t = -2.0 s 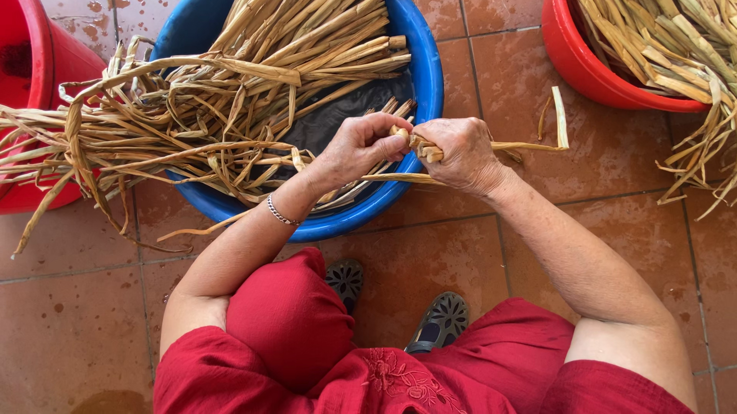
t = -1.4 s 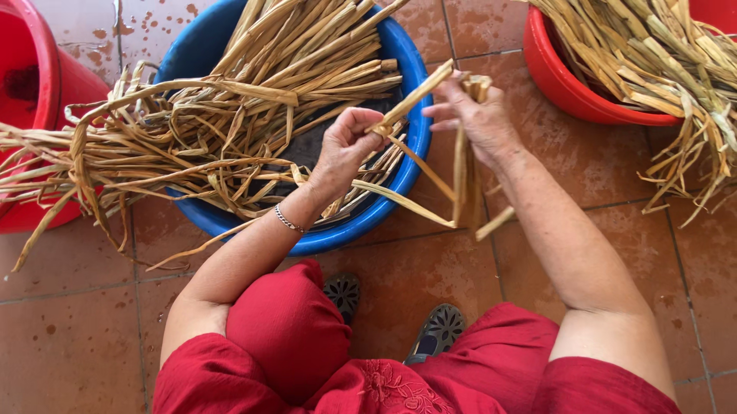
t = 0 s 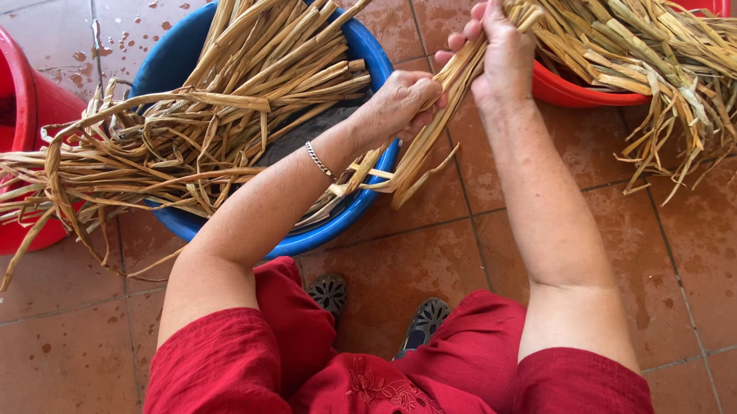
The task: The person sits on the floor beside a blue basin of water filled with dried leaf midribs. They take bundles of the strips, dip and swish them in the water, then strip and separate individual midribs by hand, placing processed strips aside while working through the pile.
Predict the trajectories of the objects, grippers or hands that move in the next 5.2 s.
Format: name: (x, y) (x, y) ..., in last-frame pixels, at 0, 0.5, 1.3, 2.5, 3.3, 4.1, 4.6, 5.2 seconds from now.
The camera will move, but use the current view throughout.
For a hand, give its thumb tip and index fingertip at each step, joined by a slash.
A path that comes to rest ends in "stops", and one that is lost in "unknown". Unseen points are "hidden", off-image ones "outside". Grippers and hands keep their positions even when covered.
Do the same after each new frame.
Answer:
bundle of dried leaf strips: (435, 115) (451, 116) (452, 155) (509, 106) (405, 41) (319, 175) (327, 162) (404, 64)
left hand: (440, 87)/(442, 106) (424, 126)/(428, 143) (412, 170)/(414, 191) (316, 169)/(316, 134) (280, 81)/(268, 77) (298, 199)/(292, 182) (286, 205)/(294, 182) (397, 108)/(382, 76)
right hand: outside/(482, 9) outside/(539, 12) (589, 33)/(587, 44) outside outside (355, 199)/(352, 194) (358, 151)/(354, 144) outside

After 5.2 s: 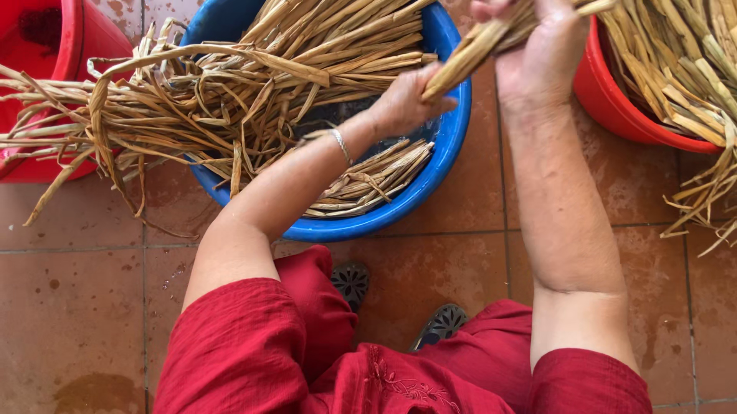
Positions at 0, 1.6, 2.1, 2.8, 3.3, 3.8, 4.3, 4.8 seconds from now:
bundle of dried leaf strips: (466, 58) (350, 63) (276, 67) (473, 87) (675, 64) hidden hidden hidden
bundle of dried leaf strips: hidden hidden hidden hidden hidden hidden (381, 116) (424, 119)
right hand: outside (341, 104)/(338, 114) (405, 150)/(409, 143) (647, 192)/(656, 192) (723, 183)/outside (623, 133)/(630, 124) (421, 114)/(419, 110) (442, 93)/(422, 92)

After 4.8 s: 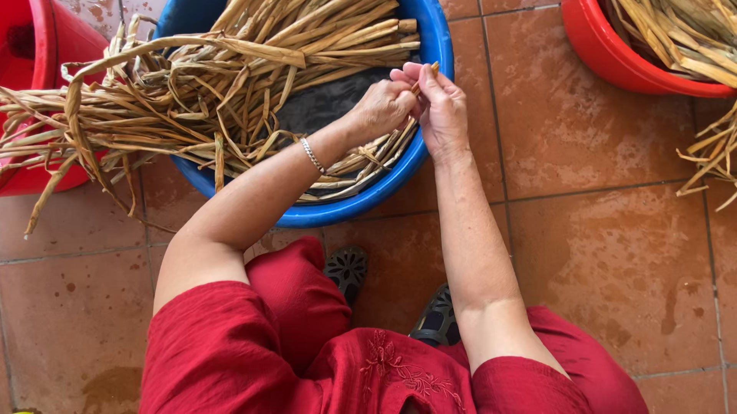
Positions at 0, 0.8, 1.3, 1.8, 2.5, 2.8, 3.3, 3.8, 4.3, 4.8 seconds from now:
bundle of dried leaf strips: (412, 92) (445, 145) (407, 133) (400, 138) (433, 119) (415, 133) (404, 141) (429, 131) (448, 141) (464, 94)
left hand: (410, 94)/(413, 113) (388, 166)/(382, 172) (331, 143)/(317, 143) (388, 99)/(389, 99) (432, 107)/(435, 124) (445, 86)/(442, 103) (437, 95)/(437, 116) (420, 143)/(416, 160) (390, 175)/(382, 181) (313, 123)/(313, 111)
right hand: (427, 62)/(406, 64) (587, 91)/(573, 88) (550, 59)/(531, 59) (475, 65)/(470, 65) (480, 57)/(478, 69) (452, 60)/(434, 60) (461, 58)/(435, 70) (517, 56)/(503, 60) (617, 77)/(608, 78) unknown

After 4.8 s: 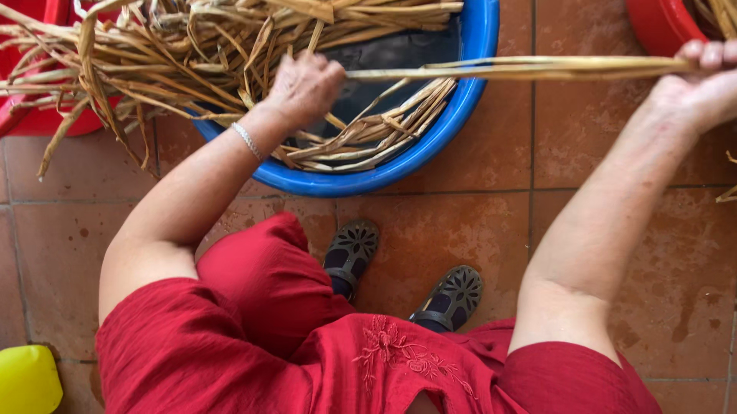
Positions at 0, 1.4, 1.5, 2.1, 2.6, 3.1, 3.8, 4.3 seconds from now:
bundle of dried leaf strips: (501, 69) (456, 88) (458, 93) (468, 95) (492, 99) (532, 56) (510, 48) (471, 55)
left hand: (334, 87)/(336, 74) (450, 74)/(447, 99) (448, 78)/(444, 104) (410, 130)/(406, 146) (379, 147)/(379, 154) (360, 104)/(370, 93) (362, 101)/(362, 83) (415, 104)/(413, 92)

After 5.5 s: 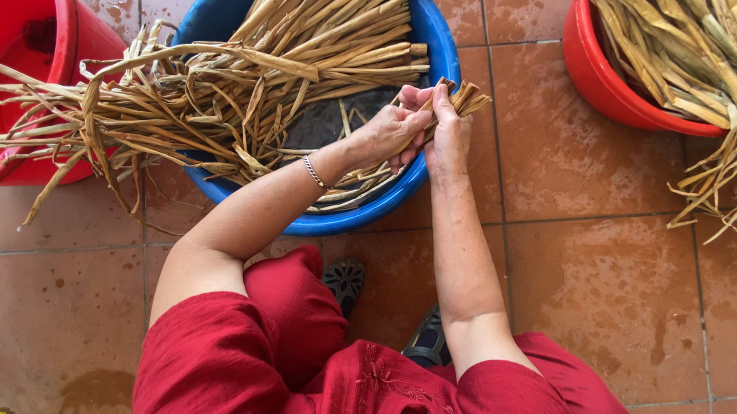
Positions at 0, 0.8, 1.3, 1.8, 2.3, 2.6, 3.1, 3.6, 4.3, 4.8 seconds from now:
bundle of dried leaf strips: (417, 132) (446, 138) (466, 107) (426, 126) (408, 145) (409, 148) (433, 137) (468, 129) (387, 128) (413, 136)
left hand: (429, 112)/(417, 140) (380, 173)/(374, 189) (321, 138)/(324, 122) (368, 166)/(368, 163) (414, 105)/(415, 121) (429, 107)/(429, 128) (415, 151)/(413, 172) (359, 179)/(358, 188) (357, 190)/(355, 191) (372, 123)/(372, 128)
right hand: (445, 84)/(422, 93) (574, 82)/(559, 86) (642, 61)/(603, 67) (485, 78)/(474, 71) (430, 90)/(417, 86) (445, 84)/(431, 92) (525, 78)/(511, 84) (621, 90)/(610, 86) (406, 103)/(403, 105) (440, 92)/(452, 79)

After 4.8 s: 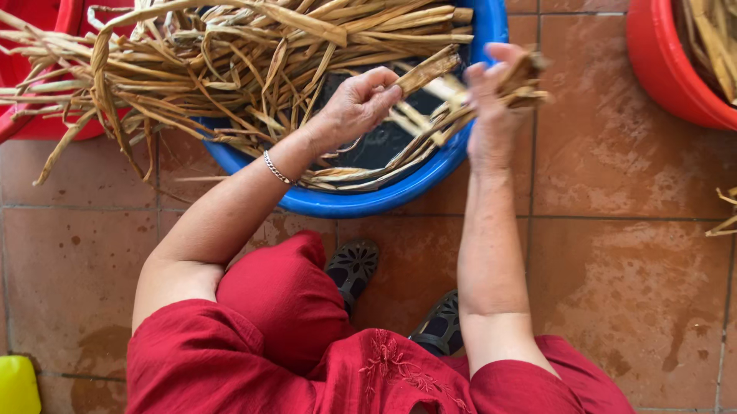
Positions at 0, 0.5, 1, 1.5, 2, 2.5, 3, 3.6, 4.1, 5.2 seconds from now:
bundle of dried leaf strips: (443, 115) (443, 118) (445, 120) (494, 105) (506, 69) (441, 94) (454, 104) (442, 116) (448, 124) (415, 122)
left hand: (399, 97)/(399, 103) (449, 100)/(450, 114) (425, 140)/(418, 151) (380, 152)/(378, 158) (301, 98)/(305, 77) (407, 153)/(405, 151) (391, 88)/(396, 94) (434, 89)/(437, 96) (440, 102)/(439, 109) (383, 111)/(384, 111)
right hand: (479, 67)/(494, 53) (471, 70)/(454, 75) (543, 63)/(527, 70) (716, 61)/(689, 68) outside/(706, 34) (507, 48)/(494, 50) (497, 38)/(509, 26) (459, 69)/(449, 63) (454, 70)/(452, 63) (425, 99)/(420, 91)

